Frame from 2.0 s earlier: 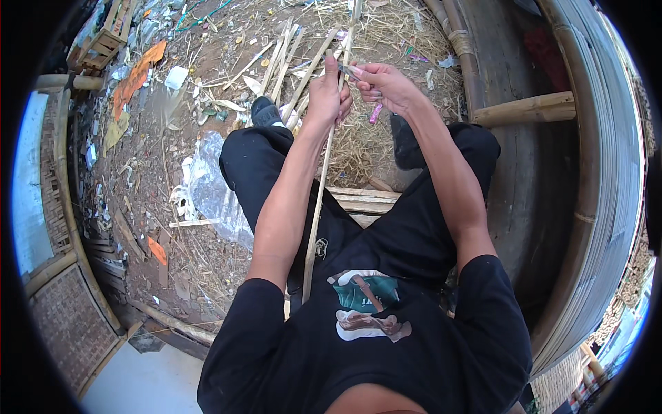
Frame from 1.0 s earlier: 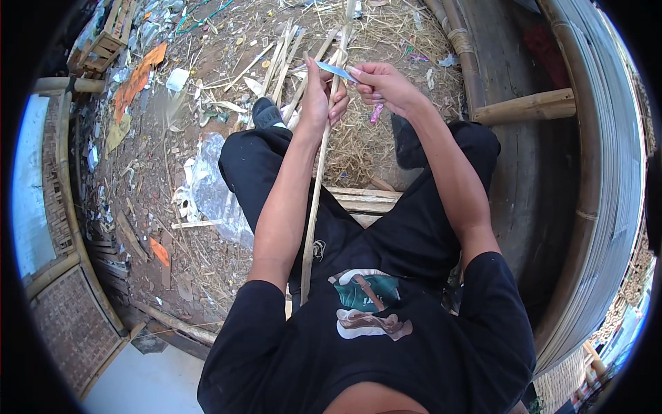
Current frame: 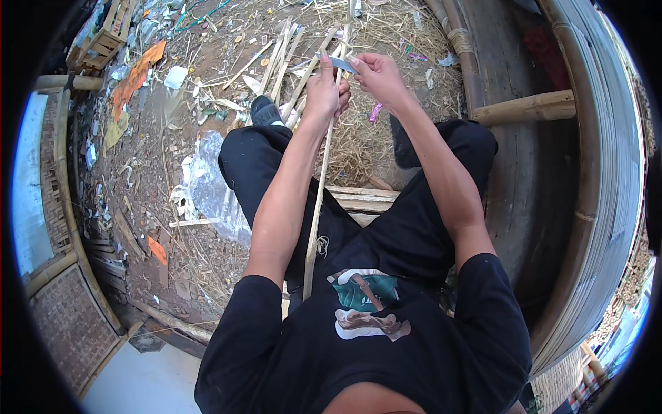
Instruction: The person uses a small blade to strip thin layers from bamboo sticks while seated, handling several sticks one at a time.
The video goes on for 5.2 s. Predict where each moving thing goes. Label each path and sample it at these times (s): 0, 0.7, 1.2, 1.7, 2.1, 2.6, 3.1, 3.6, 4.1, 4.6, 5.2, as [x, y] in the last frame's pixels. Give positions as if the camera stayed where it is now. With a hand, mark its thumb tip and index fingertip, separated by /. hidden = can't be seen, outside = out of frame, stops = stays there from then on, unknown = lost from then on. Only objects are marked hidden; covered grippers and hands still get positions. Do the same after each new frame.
small metal blade: [342, 64] [334, 83] [340, 90] [343, 91] [345, 92] [352, 109] [348, 96] [337, 85] [344, 77] [343, 70] [369, 38]
left hand: [320, 51]/[342, 82] [319, 63]/[338, 58] [321, 69]/[342, 69] [325, 72]/[348, 79] [332, 72]/[354, 88] [343, 86]/[362, 104] [335, 76]/[356, 86] [325, 68]/[350, 78] [325, 64]/[351, 87] [329, 64]/[343, 96] [329, 66]/[361, 85]
right hand: [349, 58]/[346, 64] [343, 76]/[343, 78] [350, 57]/[356, 62] [350, 60]/[349, 57] [348, 57]/[349, 60] [432, 9]/[430, 12] [374, 57]/[380, 52] [348, 81]/[350, 92] [354, 74]/[353, 84] [352, 68]/[353, 79] [383, 39]/[379, 48]

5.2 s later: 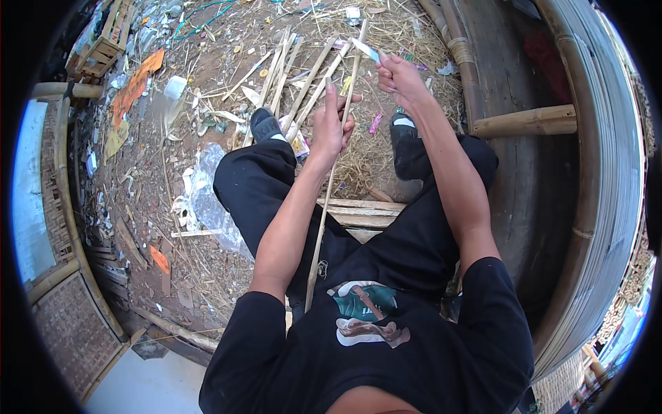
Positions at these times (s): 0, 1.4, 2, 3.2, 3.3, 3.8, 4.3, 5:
long thin bamboo stick: [333, 169] [340, 172] [330, 172] [320, 182] [321, 190] [311, 183] [318, 198] [372, 162]
small metal blade: [368, 52] [357, 91] [356, 91] [337, 98] [365, 81] [368, 71] [349, 102] [417, 80]
left hand: [328, 84]/[360, 101] [362, 134]/[366, 126] [350, 124]/[352, 125] [342, 124]/[339, 121] [342, 130]/[340, 127] [337, 124]/[336, 115] [343, 183]/[338, 165] [337, 245]/[324, 229]
right hand: [382, 53]/[378, 62] [369, 85]/[363, 82] [375, 109]/[359, 89] [364, 105]/[340, 87] [376, 96]/[356, 76] [376, 87]/[375, 72] [349, 107]/[347, 99] [408, 85]/[407, 81]

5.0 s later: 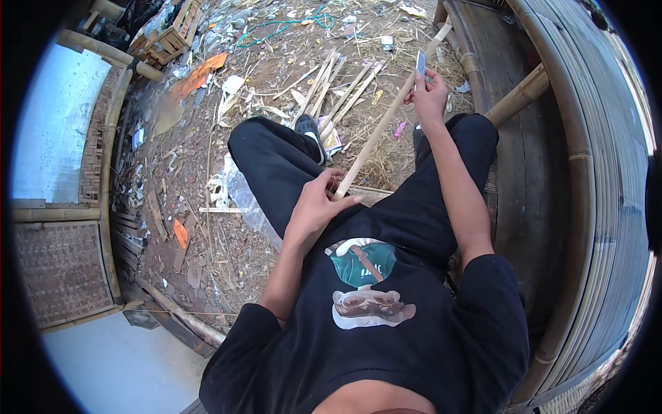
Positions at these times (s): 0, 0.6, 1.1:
long thin bamboo stick: [386, 121] [341, 157] [347, 145]
small metal blade: [421, 67] [376, 94] [357, 124]
left hand: [352, 187]/[342, 175] [341, 157]/[354, 158] [354, 152]/[355, 158]
right hand: [414, 70]/[415, 70] [386, 98]/[378, 81] [370, 135]/[356, 117]

